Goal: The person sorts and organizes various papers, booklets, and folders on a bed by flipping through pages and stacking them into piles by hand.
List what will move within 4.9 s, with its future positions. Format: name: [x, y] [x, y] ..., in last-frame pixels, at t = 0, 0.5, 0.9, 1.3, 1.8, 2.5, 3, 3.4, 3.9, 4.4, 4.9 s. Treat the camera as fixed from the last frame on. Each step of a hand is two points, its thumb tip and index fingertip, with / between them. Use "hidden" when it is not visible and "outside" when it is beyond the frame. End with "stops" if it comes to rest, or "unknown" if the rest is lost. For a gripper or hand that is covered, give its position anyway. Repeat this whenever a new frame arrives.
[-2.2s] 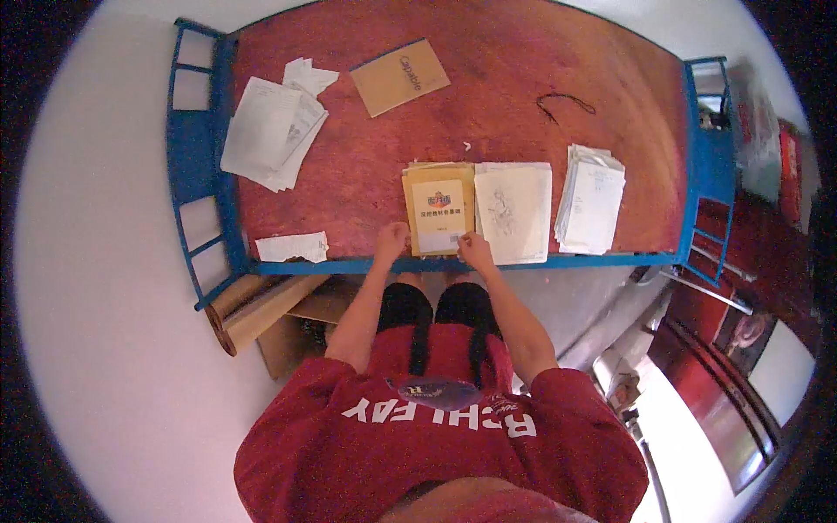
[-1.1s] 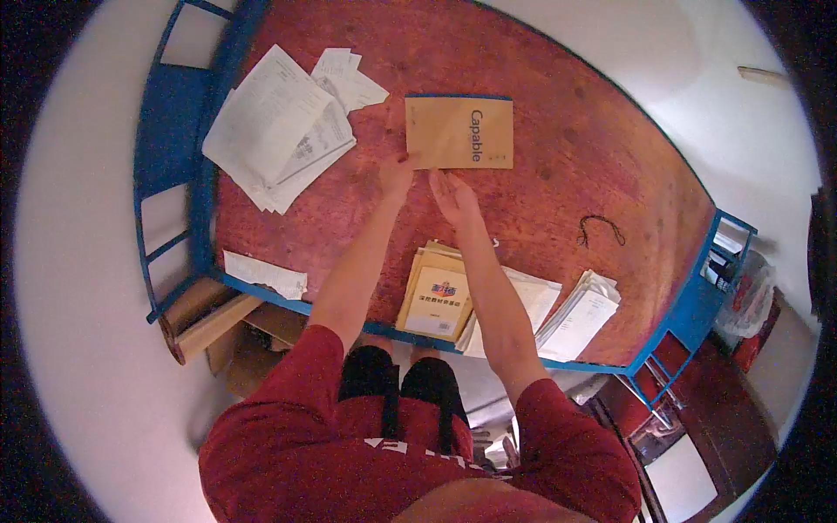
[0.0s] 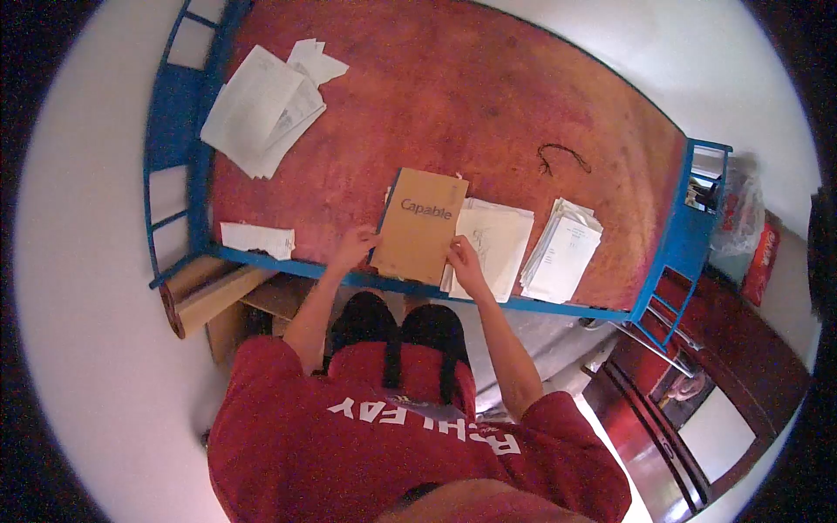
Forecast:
printed booklet with large gray characters: [297, 111] [297, 111] [297, 111] [297, 111] [297, 111] [297, 111] [289, 131] [324, 169] [366, 200] [448, 266] [533, 281]
left hand: [377, 239]/[377, 236] [362, 269]/[355, 259] [336, 294]/[341, 292] [305, 269]/[313, 267] [269, 185]/[275, 177] [258, 163]/[262, 165] [270, 182]/[260, 178] [257, 196]/[265, 193] [313, 217]/[310, 219] [397, 275]/[390, 271] [500, 291]/[486, 294]
right hand: [448, 249]/[450, 245] [444, 273]/[446, 267] [420, 256]/[420, 256] [347, 243]/[345, 245] [291, 164]/[290, 158] [301, 140]/[303, 140] [288, 148]/[292, 146] [334, 200]/[340, 194] [389, 238]/[394, 232] [458, 301]/[459, 303] [536, 310]/[539, 307]

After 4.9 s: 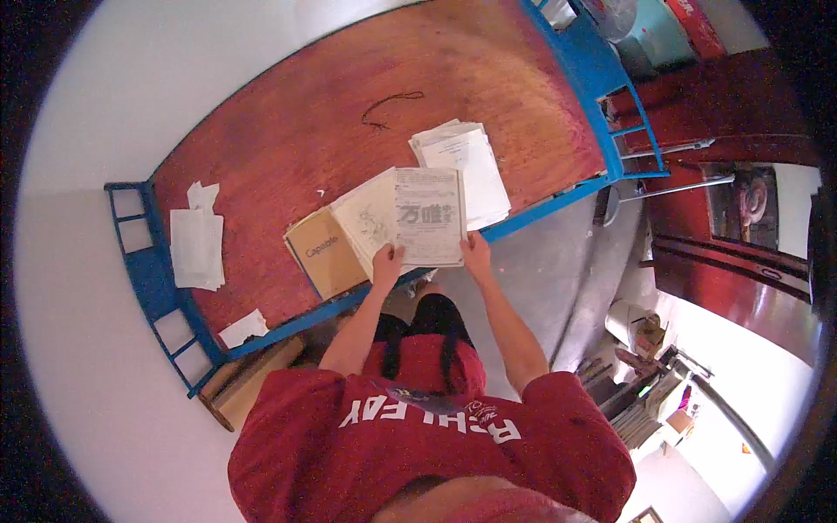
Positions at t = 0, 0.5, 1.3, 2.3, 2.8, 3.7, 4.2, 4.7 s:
printed booklet with large gray characters: [429, 217] [458, 186] [461, 179] stops
cream printed sheets: [194, 245] [194, 245] [194, 245] [194, 245] [194, 245] [194, 245] [198, 238] [203, 258]
left hand: [402, 248]/[395, 259] [439, 232]/[433, 235] [326, 302]/[334, 301] [262, 353]/[273, 344] [250, 347]/[255, 340] [204, 287]/[206, 282] [195, 261]/[197, 263] [194, 285]/[199, 286]
right hand: [463, 241]/[466, 236] [490, 203]/[498, 195] [372, 261]/[379, 261] [250, 383]/[261, 379] [258, 335]/[276, 330] [221, 271]/[223, 270] [214, 258]/[222, 253] [241, 254]/[248, 249]

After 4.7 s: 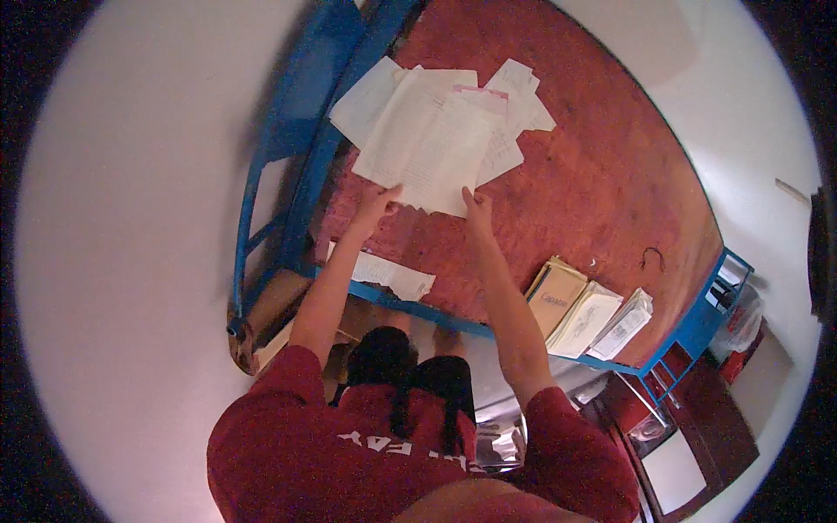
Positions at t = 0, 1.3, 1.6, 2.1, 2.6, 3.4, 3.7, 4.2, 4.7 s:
cream printed sheets: [426, 144] [552, 346] [547, 390] [566, 394] [583, 380] [617, 335] [617, 334] [617, 330] [616, 327]
left hand: [404, 183]/[398, 184] [505, 366]/[506, 362] [516, 390]/[523, 385] [551, 402]/[549, 394] [562, 385]/[565, 373] [599, 338]/[602, 328] [611, 336]/[610, 322] [605, 330]/[606, 318] [605, 328]/[605, 317]
right hand: [465, 191]/[471, 191] [533, 362]/[543, 355] [540, 384]/[550, 380] [551, 395]/[559, 389] [568, 390]/[572, 384] [611, 348]/[618, 344] [612, 342]/[620, 334] stops

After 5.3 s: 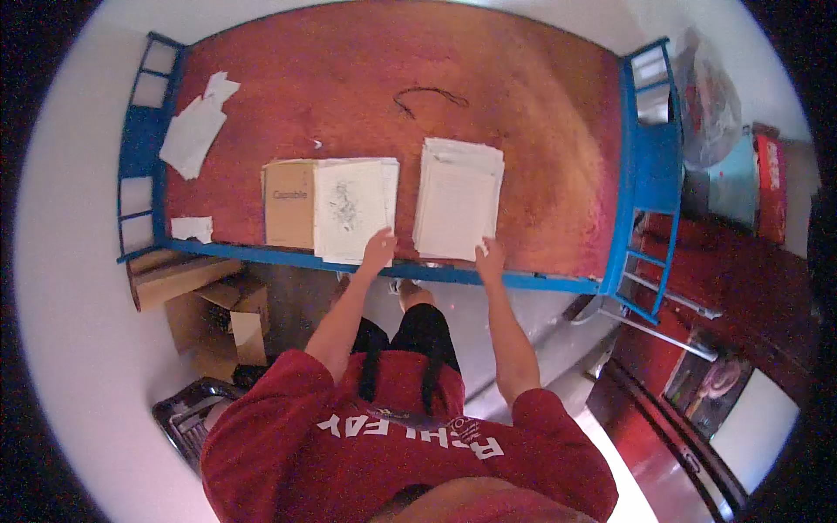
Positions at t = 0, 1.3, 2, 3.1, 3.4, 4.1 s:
white handwritten sheets: hidden [190, 139] [190, 139] [194, 138] [217, 150] [211, 160]
left hand: [389, 238]/[392, 231] [224, 315]/[229, 312] [187, 247]/[194, 246] [191, 156]/[191, 157] [188, 161]/[186, 158] [168, 158]/[168, 158]
right hand: [477, 248]/[485, 236] [234, 289]/[239, 287] [221, 224]/[225, 221] [209, 159]/[214, 158] [234, 173]/[240, 171] [232, 179]/[237, 177]

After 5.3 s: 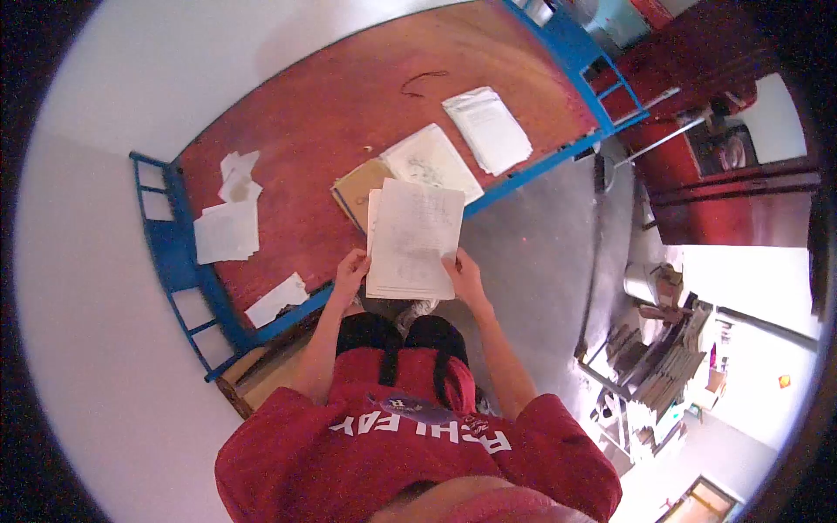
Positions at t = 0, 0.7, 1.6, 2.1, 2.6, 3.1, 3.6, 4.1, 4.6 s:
white handwritten sheets: [417, 239] [474, 205] [502, 142] [493, 131] stops
left hand: [369, 259]/[370, 258] [441, 226]/[435, 229] [489, 156]/[486, 160] [487, 196]/[484, 198] [480, 286]/[481, 282] [453, 326]/[452, 319] [407, 340]/[408, 333] [349, 323]/[353, 316] [289, 293]/[296, 289]
right hand: [447, 261]/[449, 257] [507, 217]/[514, 197] [528, 153]/[530, 143] [505, 165]/[502, 153] [477, 193]/[474, 192] [469, 270]/[466, 270] [398, 282]/[398, 282] [390, 253]/[393, 254] [385, 254]/[385, 251]

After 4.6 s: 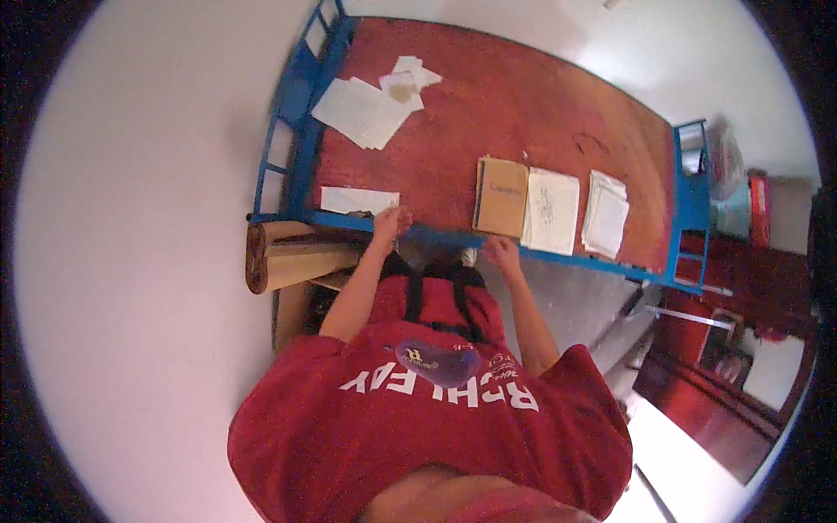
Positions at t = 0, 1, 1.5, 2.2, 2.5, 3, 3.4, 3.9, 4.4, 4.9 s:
stack of large white printed papers: [362, 112] [362, 112] [362, 112] [354, 109] [349, 111] [409, 155] [457, 198] [496, 245] [555, 218] [563, 227]
left hand: [399, 208]/[405, 209] [363, 172]/[366, 172] [352, 146]/[348, 149] [354, 124]/[355, 128] [341, 126]/[338, 129] [382, 168]/[384, 164] [433, 198]/[438, 188] [469, 250]/[473, 243] [533, 214]/[535, 206] [554, 214]/[557, 205]
right hand: [490, 242]/[489, 239] [427, 197]/[425, 198] [400, 130]/[401, 126] [393, 133]/[394, 126] [395, 120]/[400, 118] [439, 172]/[440, 170] [473, 233]/[480, 221] [508, 272]/[518, 262] [557, 246]/[561, 238] [569, 230]/[567, 225]

